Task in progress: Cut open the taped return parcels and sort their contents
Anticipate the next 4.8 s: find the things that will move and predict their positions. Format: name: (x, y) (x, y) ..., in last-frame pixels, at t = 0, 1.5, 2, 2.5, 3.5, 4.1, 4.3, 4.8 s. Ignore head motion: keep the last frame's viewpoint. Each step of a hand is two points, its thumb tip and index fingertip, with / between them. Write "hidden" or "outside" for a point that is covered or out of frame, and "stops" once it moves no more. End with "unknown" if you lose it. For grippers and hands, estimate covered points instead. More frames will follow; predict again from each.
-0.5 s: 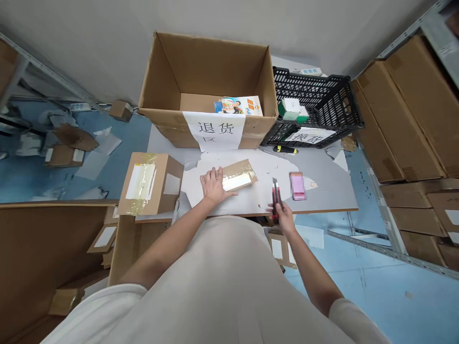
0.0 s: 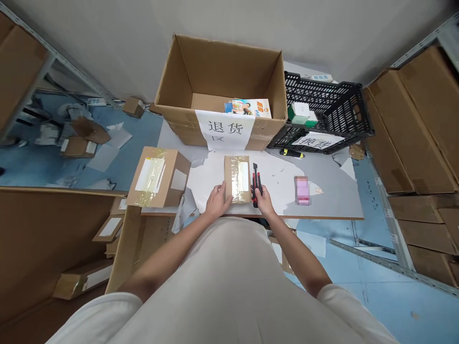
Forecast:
red and black utility knife: (256, 184) (268, 179) (266, 193) (283, 189) hidden (261, 191) stops
left hand: (231, 196)/(225, 180) (234, 192)/(228, 167) (235, 192)/(228, 167) (234, 193)/(228, 167) (226, 193)/(232, 187) (225, 192)/(231, 188) (225, 192)/(231, 188) (215, 194)/(218, 171)
right hand: (258, 189)/(256, 188) (272, 198)/(269, 186) (270, 209)/(268, 196) (282, 201)/(290, 192) (245, 180)/(246, 165) (244, 167)/(243, 166) (245, 158)/(246, 158) (242, 191)/(240, 181)

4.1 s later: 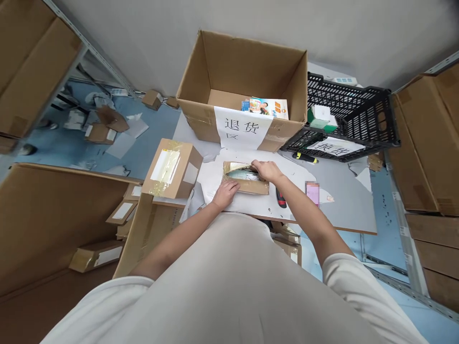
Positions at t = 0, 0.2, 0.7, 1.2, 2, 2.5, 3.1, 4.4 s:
small taped cardboard parcel: (245, 179) (246, 176) (244, 179) (245, 180) (246, 179) (246, 182) (247, 182) (243, 154)
green and white product box: (242, 174) (242, 174) (242, 174) (242, 174) (242, 174) (238, 175) (239, 174) (248, 193)
left hand: (235, 191)/(241, 187) (235, 191)/(241, 187) (225, 191)/(229, 169) (223, 186)/(229, 169) (234, 190)/(227, 177) (232, 197)/(223, 170) (234, 198)/(227, 183) (238, 199)/(235, 177)
right hand: (256, 167)/(255, 166) (257, 158)/(258, 159) (252, 191)/(251, 181) (253, 199)/(252, 199) (270, 187)/(267, 185) (246, 181)/(243, 179) (236, 183)/(230, 174) (250, 203)/(253, 195)

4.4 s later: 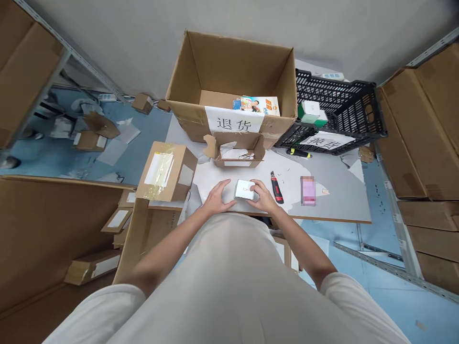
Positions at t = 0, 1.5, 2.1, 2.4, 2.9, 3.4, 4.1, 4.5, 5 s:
left hand: (235, 197)/(230, 176) (248, 198)/(238, 172) (239, 199)/(244, 180) (243, 203)/(245, 180) (242, 200)/(244, 182) (244, 203)/(249, 186) (243, 204)/(242, 187) (240, 203)/(238, 186) (241, 202)/(238, 185)
right hand: (247, 200)/(250, 192) (255, 189)/(249, 182) (253, 190)/(248, 182) (247, 197)/(240, 192) (247, 192)/(240, 192) (252, 200)/(245, 192) (252, 198)/(250, 190) (253, 194)/(252, 192) (251, 193)/(247, 193)

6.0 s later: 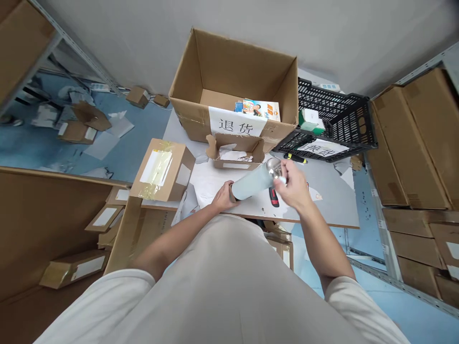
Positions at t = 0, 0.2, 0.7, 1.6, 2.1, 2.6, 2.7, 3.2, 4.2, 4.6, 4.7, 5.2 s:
green and white product box: (233, 193) (234, 190) (234, 181) (234, 181) (234, 181) (234, 181) (234, 181) (234, 181) (231, 191) (238, 192) (236, 193) (238, 186)
light blue bottle with steel cap: (257, 181) (262, 173) (251, 169) (251, 167) (256, 166) (256, 165) (256, 165) (256, 163) (251, 192) (239, 195) (239, 194) (238, 189)
left hand: (240, 204)/(233, 181) (238, 216)/(225, 176) (229, 191)/(239, 181) (226, 181)/(248, 186) (245, 195)/(235, 181) (232, 182)/(243, 182) (238, 188)/(240, 179) (230, 182)/(245, 182) (240, 203)/(236, 183) (244, 205)/(239, 184) (243, 205)/(239, 184) (237, 199)/(224, 183)
right hand: (270, 180)/(272, 169) (280, 152)/(279, 154) (279, 137)/(263, 133) (278, 140)/(273, 136) (275, 140)/(275, 133) (271, 145)/(272, 134) (270, 145)/(271, 133) (275, 140)/(272, 132) (261, 204)/(258, 189) (238, 203)/(233, 192) (237, 205)/(232, 191) (246, 196)/(247, 186)

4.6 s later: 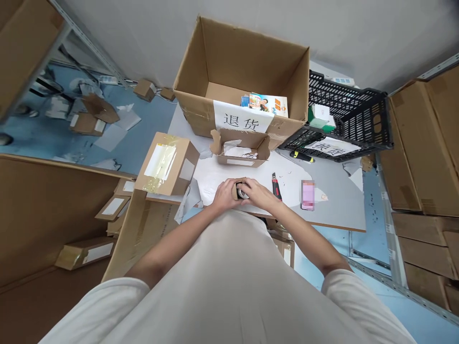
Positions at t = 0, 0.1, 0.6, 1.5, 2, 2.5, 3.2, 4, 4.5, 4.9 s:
small taped cardboard parcel: (241, 150) (241, 150) (241, 150) (241, 150) (241, 150) (249, 140) (264, 132) (257, 136) (244, 146) (243, 175)
green and white product box: (240, 190) (239, 190) (240, 184) (241, 187) (240, 191) (424, 111) (342, 126) (337, 128) stops
left hand: (246, 202)/(242, 181) (245, 202)/(241, 181) (240, 197)/(227, 179) (236, 196)/(235, 192) (230, 199)/(232, 191) (225, 159)/(230, 154) (226, 167)/(229, 168) (227, 169)/(229, 164) unknown
right hand: (240, 201)/(235, 189) (239, 202)/(234, 188) (248, 193)/(250, 183) (244, 196)/(237, 186) (240, 201)/(234, 190) (440, 114)/outside (345, 122)/(358, 115) (329, 131)/(339, 120) (259, 170)/(260, 165) (253, 205)/(263, 189)

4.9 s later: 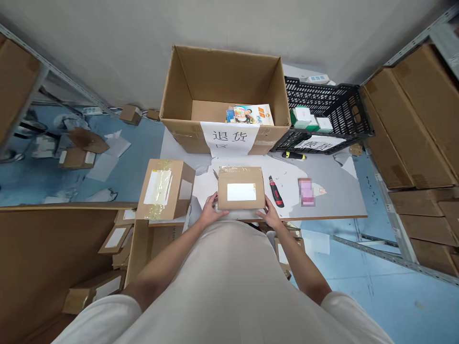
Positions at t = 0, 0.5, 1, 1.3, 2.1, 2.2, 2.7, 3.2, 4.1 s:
small taped cardboard parcel: (241, 188) (243, 191) (241, 194) (253, 202) (320, 317) (318, 286) (287, 311) (271, 323) (271, 323)
crumpled white paper: (231, 161) (231, 161) (231, 161) (231, 161) (231, 161) (231, 161) (256, 177) (280, 206) (271, 194)
left hand: (226, 212)/(218, 192) (224, 203)/(221, 197) (224, 197)/(219, 196) (228, 201)/(228, 203) (257, 209)/(259, 193) (247, 200)/(243, 175) (251, 192)/(254, 184) (275, 213)/(274, 205) (265, 200)/(264, 185)
right hand: (256, 212)/(262, 194) (264, 200)/(264, 194) (259, 197)/(267, 185) (273, 218)/(283, 205) (316, 301)/(333, 311) (305, 261)/(318, 259) (270, 197)/(265, 194) (297, 226)/(297, 225) (280, 199)/(288, 195)

